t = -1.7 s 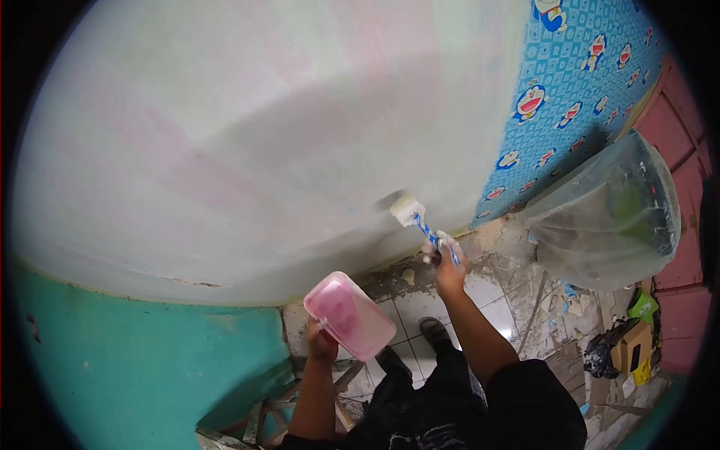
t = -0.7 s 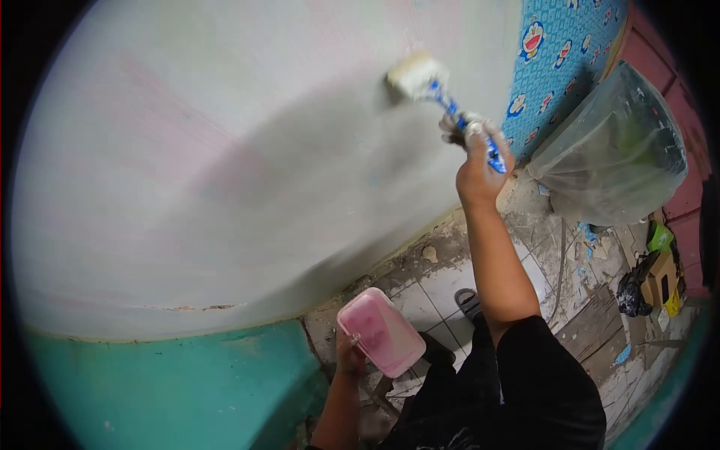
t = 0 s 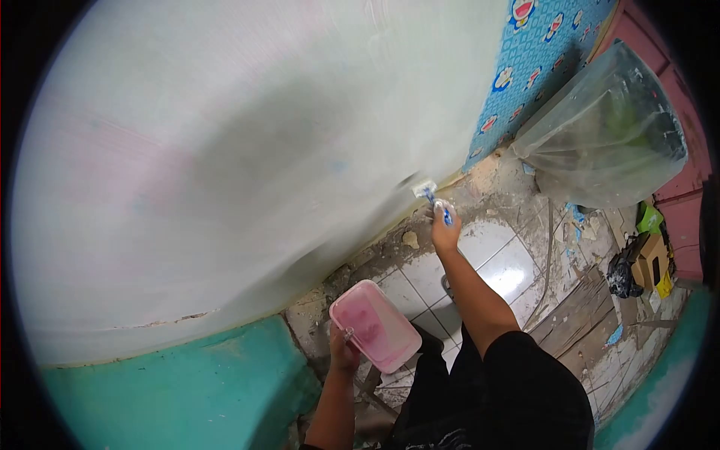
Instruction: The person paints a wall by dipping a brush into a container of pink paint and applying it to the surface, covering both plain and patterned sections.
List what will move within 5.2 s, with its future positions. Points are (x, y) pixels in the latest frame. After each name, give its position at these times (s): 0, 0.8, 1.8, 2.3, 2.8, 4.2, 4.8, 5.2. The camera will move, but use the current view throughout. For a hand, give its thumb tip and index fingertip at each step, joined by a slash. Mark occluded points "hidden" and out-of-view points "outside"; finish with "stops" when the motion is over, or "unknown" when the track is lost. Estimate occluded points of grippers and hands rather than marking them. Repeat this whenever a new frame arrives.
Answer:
paintbrush with blue handle: (433, 200) (470, 194) (445, 171) (447, 141) (460, 144) (465, 174) (475, 127) (477, 152)
pink plastic paint container: (376, 326) (397, 310) (397, 296) (399, 290) (417, 279) (436, 262) (433, 271) (451, 262)
left hand: (350, 330)/(352, 305) (370, 311)/(371, 288) (378, 299)/(371, 280) (379, 294)/(373, 274) (397, 280)/(393, 261) (415, 264)/(413, 250) (414, 272)/(412, 259) (432, 266)/(426, 256)
right hand: (437, 206)/(435, 202) (470, 223)/(457, 215) (451, 187)/(453, 193) (459, 162)/(457, 170) (478, 161)/(479, 170) (472, 186)/(474, 192) (486, 144)/(484, 154) (484, 169)/(485, 173)

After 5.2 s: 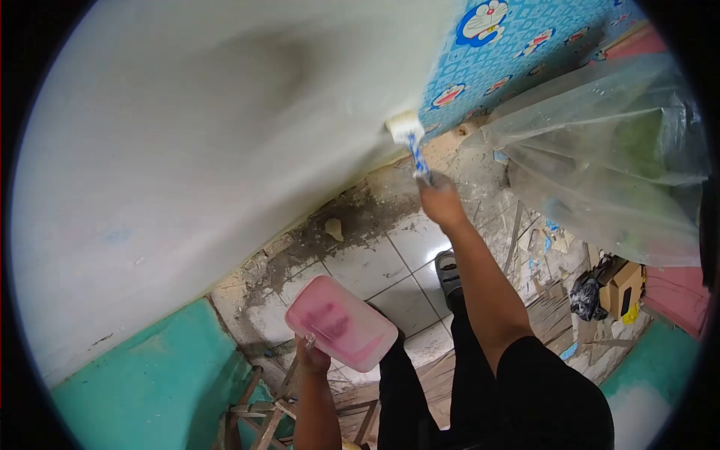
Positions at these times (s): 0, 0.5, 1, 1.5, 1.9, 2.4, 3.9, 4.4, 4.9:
paintbrush with blue handle: (414, 145) (426, 108) (445, 96) hidden (450, 108) hidden hidden hidden hidden
pink plastic paint container: (341, 323) (354, 318) (342, 361) outside outside outside hidden hidden hidden
left hand: (305, 336)/(310, 305) (317, 335)/(320, 301) (305, 380)/(297, 332) outside/(257, 426) outside/(315, 442) outside unknown
right hand: (420, 177)/(423, 181) (429, 144)/(428, 146) (462, 130)/(457, 148) outside/(584, 13) (467, 138)/(467, 150) unknown

